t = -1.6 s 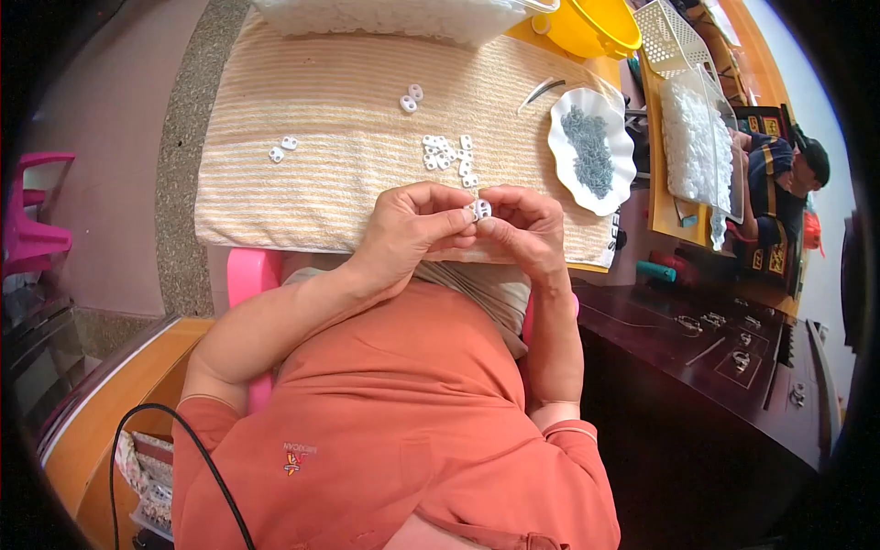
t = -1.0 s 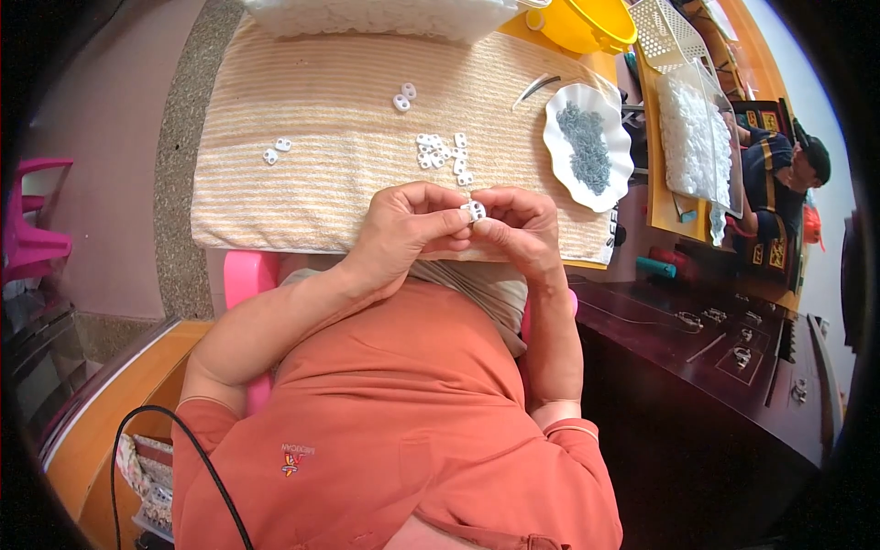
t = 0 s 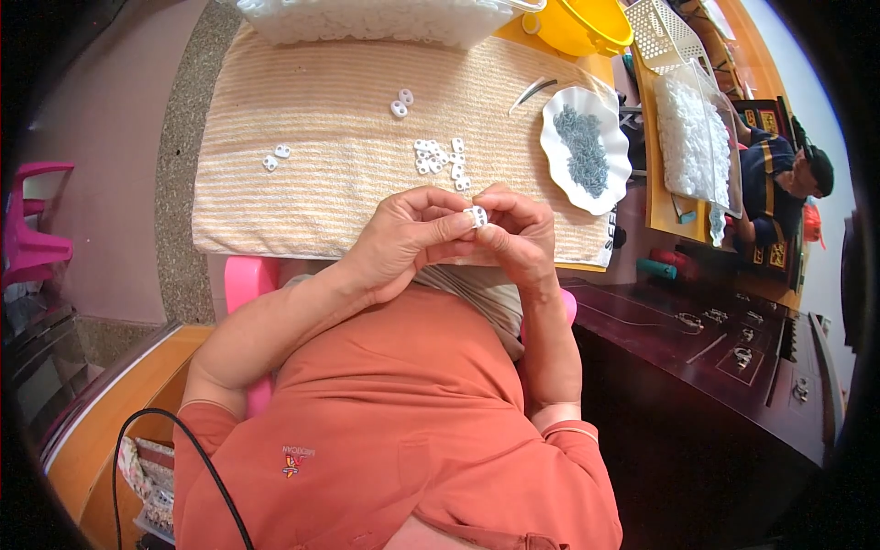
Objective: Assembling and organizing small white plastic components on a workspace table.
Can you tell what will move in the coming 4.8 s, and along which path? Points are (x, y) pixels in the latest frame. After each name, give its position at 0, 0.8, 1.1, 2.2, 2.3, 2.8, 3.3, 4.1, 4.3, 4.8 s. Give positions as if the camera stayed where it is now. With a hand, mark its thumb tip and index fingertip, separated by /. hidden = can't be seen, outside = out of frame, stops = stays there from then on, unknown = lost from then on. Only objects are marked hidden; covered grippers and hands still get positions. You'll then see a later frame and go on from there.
white oval two-hole cord lock housing: (406, 98) (406, 98) (406, 98) hidden hidden (453, 179) (455, 188) (466, 202) (467, 205) (467, 217)
left hand: (461, 215)/(466, 208) (471, 228)/(466, 226) (462, 217)/(461, 218) (470, 217)/(465, 219) (468, 216)/(464, 218) (446, 185)/(455, 182) (442, 186)/(452, 188) (455, 202)/(460, 200) (459, 210)/(462, 201) (466, 222)/(468, 210)
right hand: (479, 230)/(476, 199) (474, 244)/(472, 211) (488, 213)/(492, 194) (425, 108)/(419, 98) (433, 112)/(428, 101) (459, 171)/(460, 160) (460, 200)/(455, 185) (473, 204)/(475, 201) (474, 205)/(475, 204) (552, 157)/(557, 147)

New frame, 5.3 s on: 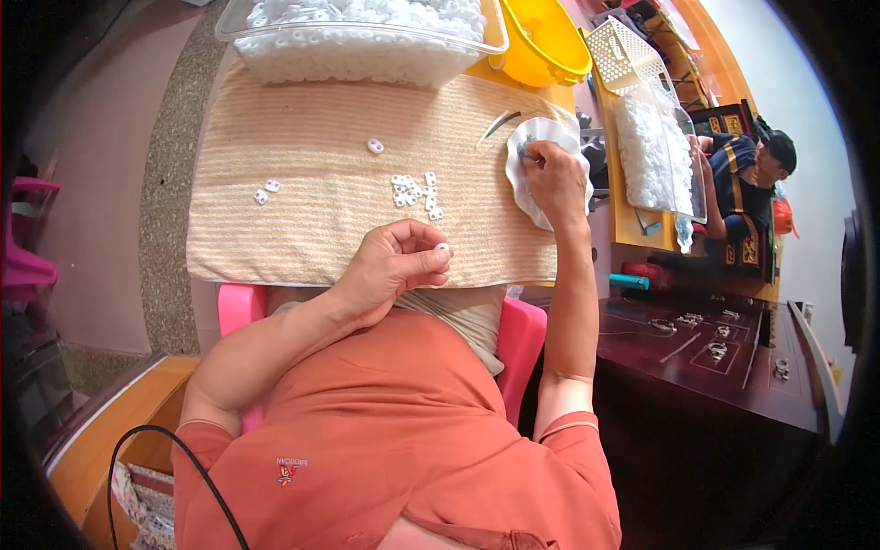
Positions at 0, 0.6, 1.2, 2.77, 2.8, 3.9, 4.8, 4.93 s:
white oval two-hole cord lock housing: (443, 249) (442, 248) (435, 239) (383, 208) stops
small white plastic cord lock insert: (272, 186) (272, 186) (272, 186) (272, 186) (272, 186) (312, 177) (398, 227) (397, 230)
left hand: (443, 251)/(442, 243) (443, 251)/(441, 243) (438, 246)/(435, 240) (252, 187)/(250, 169) (250, 188)/(249, 172) (306, 183)/(310, 167) (396, 235)/(404, 222) (396, 238)/(403, 224)
right hand: (529, 159)/(531, 152) (530, 167)/(530, 160) (531, 162)/(531, 155) (545, 192)/(548, 181) (545, 194)/(549, 183) (554, 196)/(557, 187) (533, 179)/(530, 168) (539, 175)/(533, 165)

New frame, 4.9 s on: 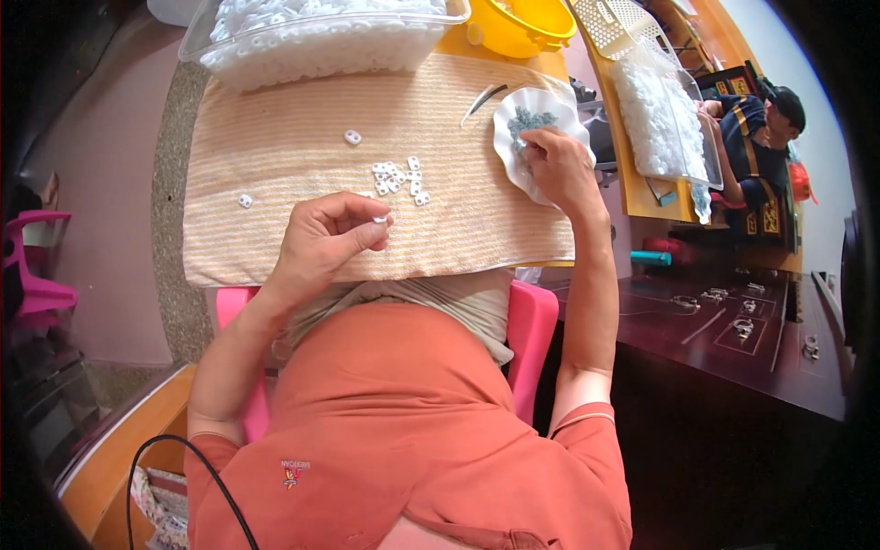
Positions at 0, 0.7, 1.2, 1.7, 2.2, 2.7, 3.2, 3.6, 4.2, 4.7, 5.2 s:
small white plastic cord lock insert: (380, 219) hidden hidden hidden (425, 213) (422, 215) (422, 217) (422, 219) (424, 219) (425, 215) (418, 209)
left hand: (379, 227)/(386, 213) (388, 226)/(392, 219) (428, 214)/(428, 208) (423, 215)/(422, 213) (415, 211)/(418, 205) (413, 214)/(417, 207) (411, 217)/(419, 208) (411, 218)/(420, 209) (415, 220)/(422, 213) (417, 217)/(422, 210) (409, 210)/(414, 203)
right hand: (534, 149)/(527, 138) (538, 153)/(541, 151) (470, 205)/(464, 206) (439, 219)/(437, 218) (440, 215)/(437, 210) (436, 213)/(432, 210) (436, 214)/(433, 211) (433, 218)/(430, 215) (435, 217)/(430, 216) (442, 215)/(437, 212) (406, 142)/(406, 138)

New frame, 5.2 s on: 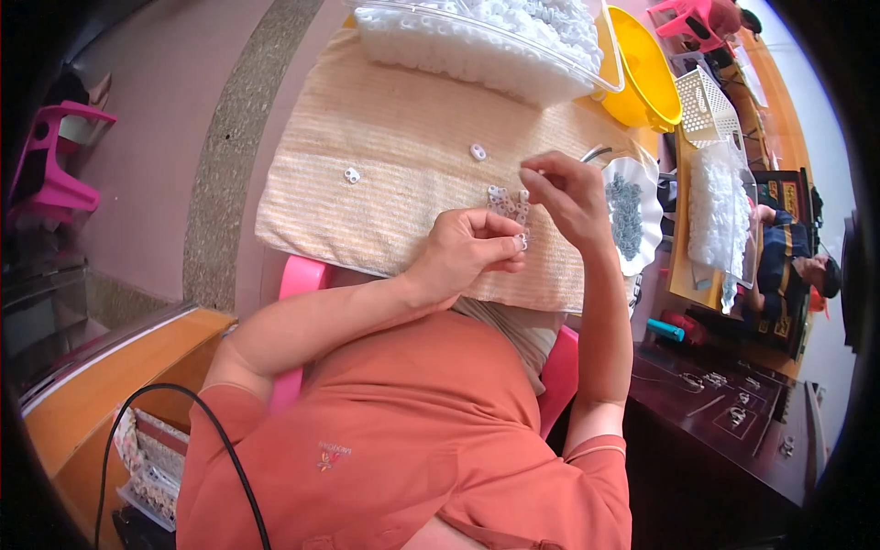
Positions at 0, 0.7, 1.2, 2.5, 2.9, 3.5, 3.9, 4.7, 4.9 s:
white oval two-hole cord lock housing: (477, 151) hidden hidden (537, 241) (539, 238) (535, 243) stops
right hand: (527, 175)/(526, 171) (500, 161)/(497, 154) (523, 160)/(517, 151) (536, 250)/(534, 226) (537, 247)/(533, 225) (537, 251)/(532, 229) stops

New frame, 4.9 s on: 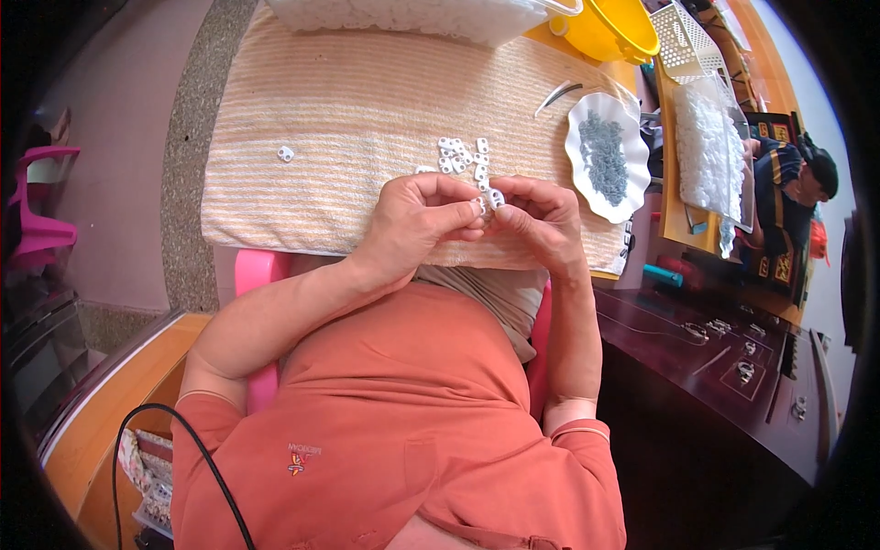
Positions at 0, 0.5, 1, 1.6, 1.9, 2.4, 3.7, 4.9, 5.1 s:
right hand: (499, 211)/(491, 184) (496, 218)/(488, 190) (496, 216)/(487, 189) (498, 218)/(487, 191) (495, 218)/(485, 191) (494, 219)/(484, 191) (496, 210)/(489, 184) (533, 171)/(539, 149) (533, 171)/(534, 150)

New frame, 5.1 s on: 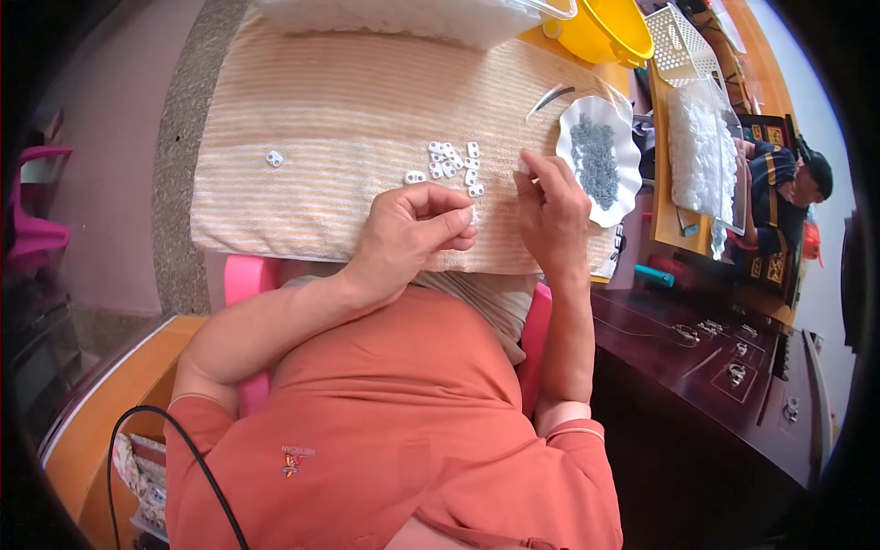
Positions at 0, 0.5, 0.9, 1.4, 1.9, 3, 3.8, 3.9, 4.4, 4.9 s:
white oval two-hole cord lock housing: hidden (523, 172) (513, 182) (495, 206) (483, 219) (483, 217) (483, 221) (484, 221) (483, 221) (490, 219)
curved metal tweezers: (549, 98) (549, 98) (549, 98) (549, 98) (549, 98) (549, 98) (542, 120) (542, 126) hidden hidden
left hand: (464, 213)/(468, 204) (467, 217)/(475, 205) (469, 221)/(475, 211) (472, 214)/(471, 213) (478, 224)/(473, 219) (478, 225)/(467, 220) (480, 226)/(470, 226) (479, 229)/(467, 224) (478, 227)/(468, 224) (485, 219)/(474, 223)
right hand: (524, 176)/(525, 155) (521, 181)/(525, 161) (515, 192)/(512, 172) (509, 206)/(496, 192) (495, 218)/(484, 207) (552, 113)/(547, 108) (552, 125)/(541, 118) (548, 122)/(546, 121) (540, 116)/(530, 106) (555, 107)/(556, 103)

